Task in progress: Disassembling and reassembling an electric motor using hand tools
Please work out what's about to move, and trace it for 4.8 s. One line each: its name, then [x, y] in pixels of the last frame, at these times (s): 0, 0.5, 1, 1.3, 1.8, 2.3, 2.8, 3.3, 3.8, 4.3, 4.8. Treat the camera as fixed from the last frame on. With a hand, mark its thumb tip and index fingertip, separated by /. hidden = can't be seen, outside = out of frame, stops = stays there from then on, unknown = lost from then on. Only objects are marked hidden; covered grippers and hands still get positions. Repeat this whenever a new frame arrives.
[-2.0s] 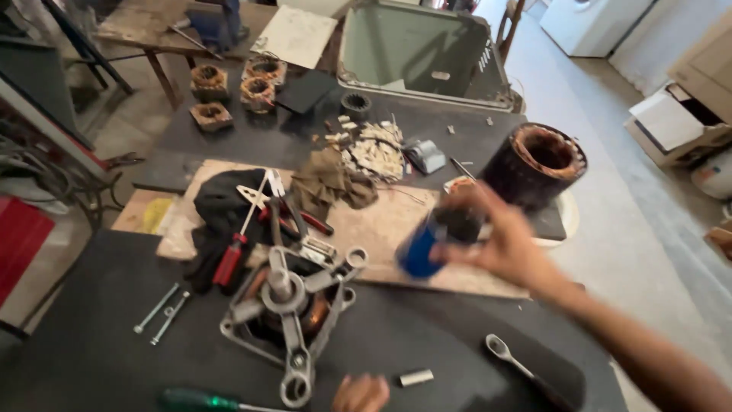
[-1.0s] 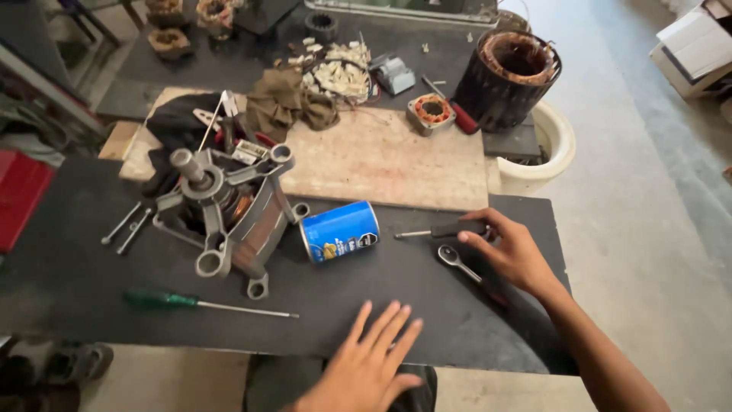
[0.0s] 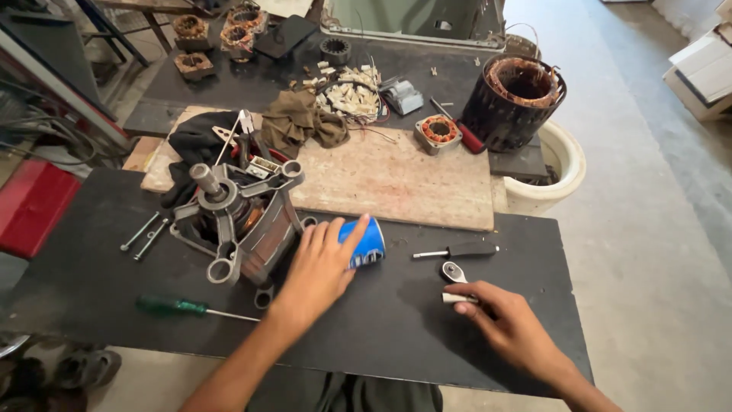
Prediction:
blue tin can: [357, 244] [352, 277] [359, 270] [347, 266] [338, 265] [344, 277] [333, 276] [326, 290] [319, 299] [320, 308] [319, 308]
long silver socket: [457, 299] [469, 277] [428, 226] [428, 229] [430, 233] stops
wide silver socket: hidden hidden hidden hidden hidden hidden hidden hidden [393, 321] [415, 310] [422, 298]
left hand: [353, 279]/[367, 219] [347, 308]/[362, 240] [342, 303]/[369, 240] [337, 300]/[361, 238] [335, 300]/[359, 243] [335, 303]/[354, 248] [343, 300]/[347, 250] [333, 315]/[332, 265] [326, 326]/[297, 283] [340, 338]/[284, 290] [340, 337]/[285, 288]
right hand: [460, 306]/[446, 293] [471, 282]/[458, 267] [434, 231]/[423, 222] [426, 243]/[420, 229] [416, 260]/[414, 248] [417, 267]/[410, 257] [487, 324]/[497, 288] [461, 332]/[459, 312] [388, 334]/[389, 309] [418, 319]/[417, 303] [415, 308]/[423, 292]

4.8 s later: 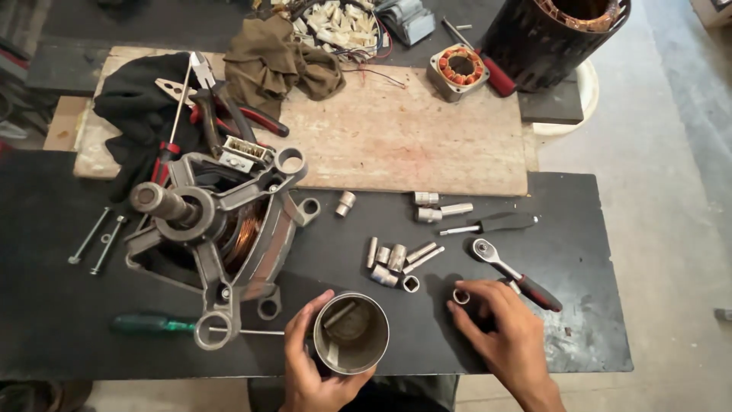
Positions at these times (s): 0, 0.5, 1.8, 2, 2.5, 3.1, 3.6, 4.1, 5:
blue tin can: [349, 332] [350, 330] [378, 340] [380, 339] [375, 337] [369, 332] stops
left hand: [374, 352]/[303, 310] [374, 350]/[304, 309] [372, 366]/[351, 328] [376, 360]/[353, 326] [371, 372]/[344, 318] [380, 386]/[338, 311] [376, 391]/[337, 313] [377, 383]/[334, 311] [378, 384]/[334, 311]

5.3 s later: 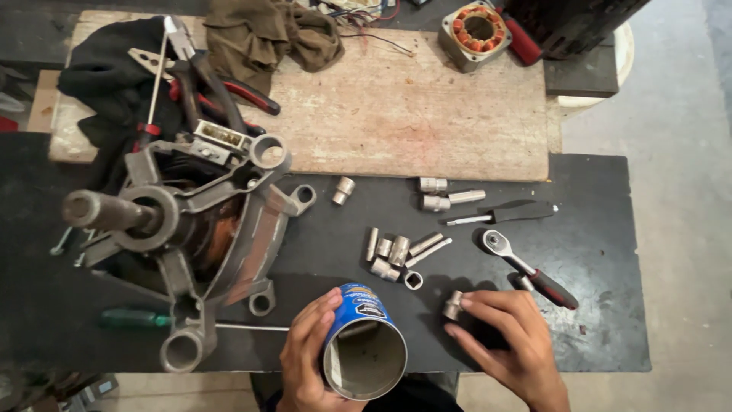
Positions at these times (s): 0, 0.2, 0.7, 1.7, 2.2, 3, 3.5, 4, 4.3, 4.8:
blue tin can: [363, 341] [362, 339] [360, 342] [373, 360] [377, 361] [378, 359] [375, 359] [374, 356] [376, 358] [367, 357]
wide silver socket: [454, 304] [451, 302] [449, 305] outside hidden hidden hidden hidden hidden hidden
short silver socket: [413, 279] [413, 279] [413, 279] [413, 279] [413, 279] [415, 402] hidden hidden hidden hidden
small silver socket: [524, 282] [524, 282] [524, 282] [524, 282] [524, 282] [524, 282] [524, 282] [505, 305] hidden hidden
left hand: [371, 401]/[326, 316] [369, 388]/[327, 314] [374, 393]/[325, 317] [366, 380]/[347, 362] [367, 376]/[358, 366] [370, 369]/[351, 359] [363, 374]/[342, 356] [360, 373]/[344, 351] [359, 374]/[349, 353] [372, 393]/[323, 346]
right hand: [456, 328]/[472, 304] [570, 312]/[580, 317] [453, 316]/[461, 298] [406, 411]/[420, 388] outside/[400, 393] outside/[431, 408] [497, 312]/[509, 292] [498, 321]/[505, 304] [414, 411]/[405, 390] [395, 284]/[392, 257]

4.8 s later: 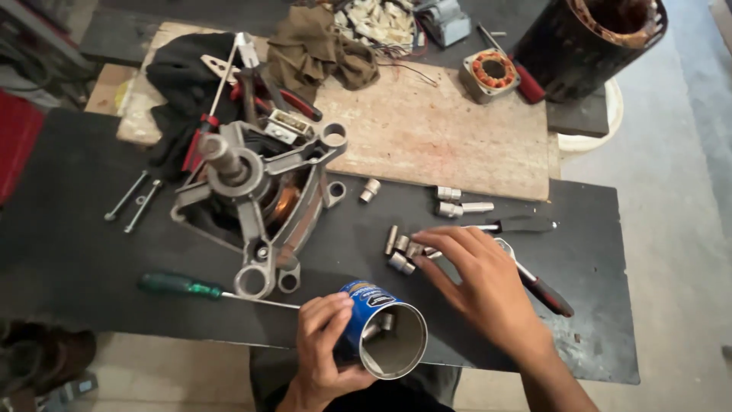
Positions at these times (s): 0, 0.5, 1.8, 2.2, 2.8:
blue tin can: [384, 328] [376, 324] [372, 315] stops
left hand: [385, 363]/[347, 314] [384, 359]/[343, 306] [385, 342]/[336, 294] [386, 345]/[337, 295] [385, 347]/[338, 295]
right hand: [415, 263]/[414, 239] [379, 252]/[379, 228] [420, 270]/[397, 244] [422, 269]/[409, 237] [424, 278]/[425, 260]

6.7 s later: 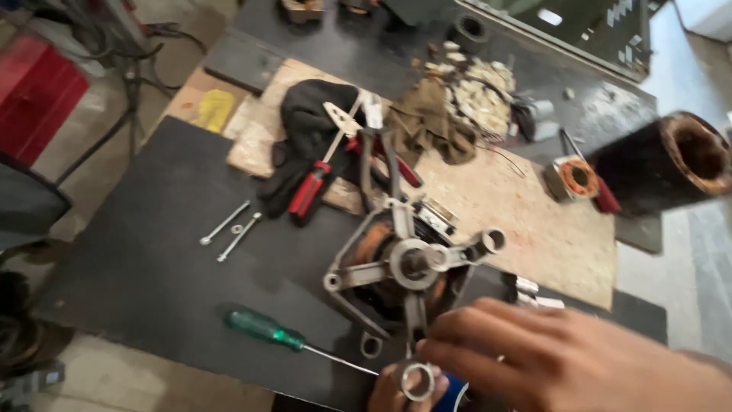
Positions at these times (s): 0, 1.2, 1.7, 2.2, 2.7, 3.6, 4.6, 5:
blue tin can: [448, 393] [498, 406] [492, 407] stops
silver socket extension bar: hidden [523, 362] outside [538, 404] outside outside [593, 392] [578, 292]
left hand: [434, 369]/[433, 372] outside/[439, 368] outside/[440, 369] stops
right hand: outside/[425, 362] [547, 379]/[528, 361] outside outside/[533, 387] outside outside [610, 397]/[618, 375] [534, 318]/[537, 275]

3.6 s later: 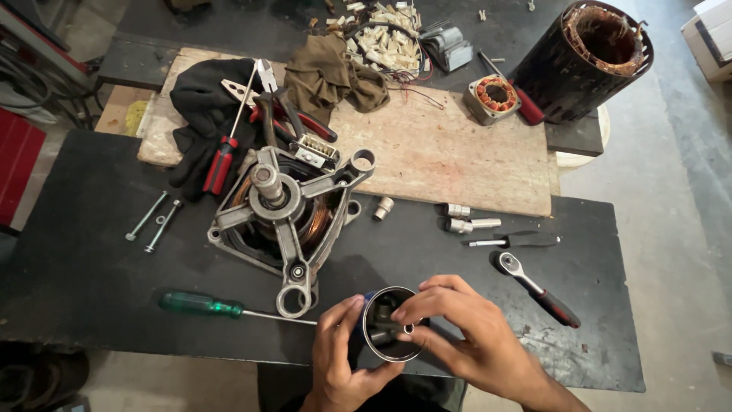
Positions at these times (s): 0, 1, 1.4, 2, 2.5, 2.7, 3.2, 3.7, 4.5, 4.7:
blue tin can: [388, 326] [393, 324] [392, 326] [388, 324] [388, 327] [381, 322] [382, 327] [400, 319] [448, 295] [495, 173]
short silver socket: [459, 211] [459, 211] [459, 211] [443, 217] hidden hidden hidden hidden hidden hidden
short silver socket: [460, 225] [460, 225] [460, 225] [460, 225] [460, 225] [460, 225] [370, 259] [368, 261] [436, 281] hidden
silver socket extension bar: [395, 327] [470, 283] [496, 208] hidden hidden hidden hidden hidden hidden hidden
left hand: [401, 348]/[358, 306] [403, 351]/[357, 305] [402, 352]/[356, 306] [404, 351]/[357, 304] [402, 358]/[358, 305] [387, 354]/[357, 296] [343, 310]/[373, 269] [350, 291]/[369, 262] [459, 318]/[438, 266] [376, 321]/[368, 302]
right hand: [402, 337]/[404, 324] [483, 283]/[489, 262] [458, 242]/[457, 202] [437, 239]/[449, 232] [398, 241]/[388, 229] [393, 219]/[374, 200] [423, 330]/[394, 291] [401, 369]/[397, 285] [446, 327]/[448, 253] [485, 188]/[503, 127]

